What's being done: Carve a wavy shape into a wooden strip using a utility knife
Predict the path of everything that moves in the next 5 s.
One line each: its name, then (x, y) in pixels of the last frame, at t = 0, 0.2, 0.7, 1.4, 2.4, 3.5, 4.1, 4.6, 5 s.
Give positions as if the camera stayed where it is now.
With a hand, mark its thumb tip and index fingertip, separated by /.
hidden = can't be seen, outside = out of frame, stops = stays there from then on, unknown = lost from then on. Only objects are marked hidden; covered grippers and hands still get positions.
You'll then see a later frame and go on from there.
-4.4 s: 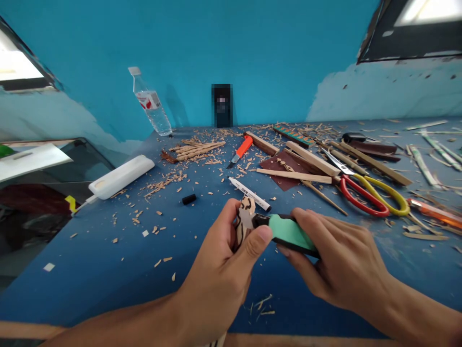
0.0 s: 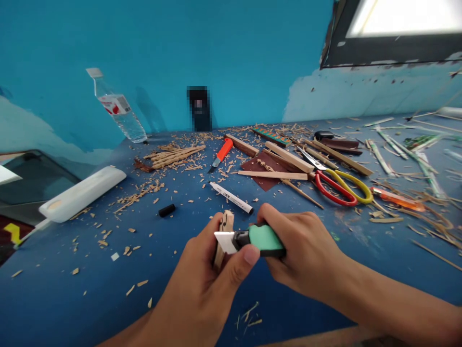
wooden strip with black wavy markings: (220, 253) (217, 246) (217, 247) (237, 248) hidden (221, 258) (214, 254) (235, 261) (235, 247)
mint green and black utility knife: (260, 240) (250, 227) (253, 224) (271, 213) (264, 236) (258, 235) (259, 227) (268, 220) (259, 255)
left hand: (263, 256)/(241, 256) (253, 232)/(236, 246) (252, 231)/(234, 244) (253, 246)/(251, 254) unknown
right hand: (268, 245)/(262, 235) (268, 235)/(257, 220) (266, 228)/(257, 218) (243, 244)/(253, 239) (267, 247)/(269, 243) (271, 243)/(262, 231) (260, 235)/(262, 234) (256, 234)/(255, 230) (265, 242)/(254, 235)

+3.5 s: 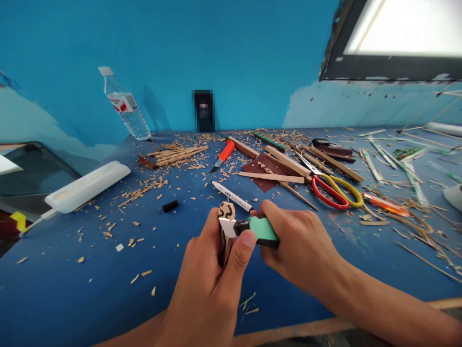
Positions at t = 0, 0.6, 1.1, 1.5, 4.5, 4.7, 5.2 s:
wooden strip with black wavy markings: (226, 247) (220, 243) (238, 250) (238, 238) hidden hidden hidden
mint green and black utility knife: (258, 230) (259, 223) (269, 215) (259, 247) (256, 235) stops
left hand: (255, 226)/(244, 243) (257, 231)/(238, 231) (266, 245)/(255, 226) (275, 251)/(249, 231) unknown
right hand: (269, 238)/(261, 227) (260, 230)/(262, 229) (256, 228)/(256, 224) (264, 236)/(254, 229) (271, 241)/(263, 248) (269, 240)/(263, 249) (268, 246)/(249, 238)

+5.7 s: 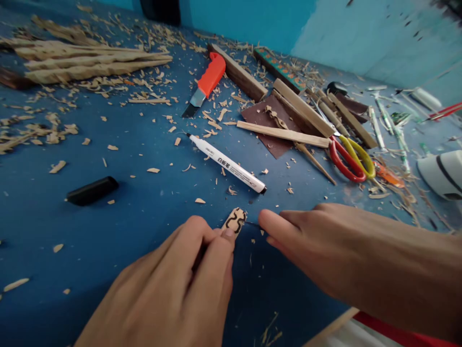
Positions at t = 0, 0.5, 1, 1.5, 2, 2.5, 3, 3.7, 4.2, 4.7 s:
wooden strip with black wavy markings: (232, 227) (230, 226) (231, 226) (232, 228) (230, 229) (261, 231) (280, 224) (298, 248) (265, 245) (258, 233)
mint green and black utility knife: (266, 230) (268, 233) (263, 227) (266, 228) (298, 212) (358, 183) (326, 200) (319, 227) (294, 216) (283, 213)
left hand: (214, 261)/(228, 240) (201, 271)/(227, 242) (214, 260)/(227, 251) (226, 258)/(228, 253) (218, 253)/(227, 242) (277, 214)/(278, 214) (302, 204)/(287, 214) (377, 218)/(323, 254) (298, 215)/(285, 240) (289, 204)/(270, 250)
right hand: (306, 254)/(277, 250) (289, 239)/(280, 247) (295, 243)/(275, 242) (269, 239)/(272, 237) unknown

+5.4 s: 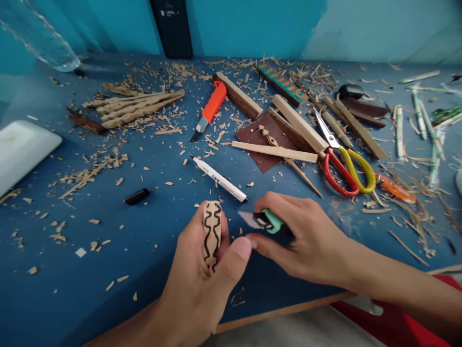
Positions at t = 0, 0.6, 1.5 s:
wooden strip with black wavy markings: (211, 247) (216, 246) (226, 246)
mint green and black utility knife: (270, 222) (263, 224) (261, 237)
left hand: (249, 239)/(229, 242) (229, 238)/(225, 240) (275, 248)/(240, 257)
right hand: (246, 236)/(257, 225) (249, 234)/(242, 234) (262, 238)/(258, 234)

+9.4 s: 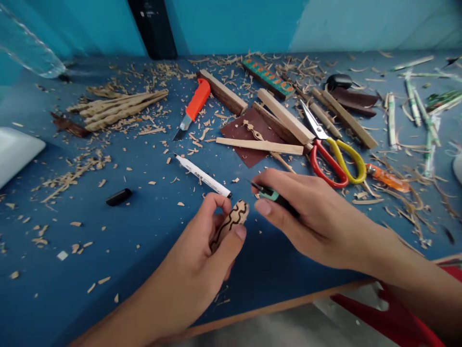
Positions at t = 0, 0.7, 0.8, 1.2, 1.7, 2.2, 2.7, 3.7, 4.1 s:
wooden strip with black wavy markings: (225, 229) (216, 234) (214, 235) (213, 232) (213, 227) (183, 237) (166, 274) hidden hidden
mint green and black utility knife: (273, 198) (252, 226) (251, 229) (245, 225) (241, 219) (262, 216) hidden hidden hidden
right hand: (257, 212)/(259, 209) (242, 238)/(244, 229) (242, 240)/(246, 234) (236, 228)/(242, 221) (236, 220)/(241, 212) (244, 226)/(249, 209) unknown

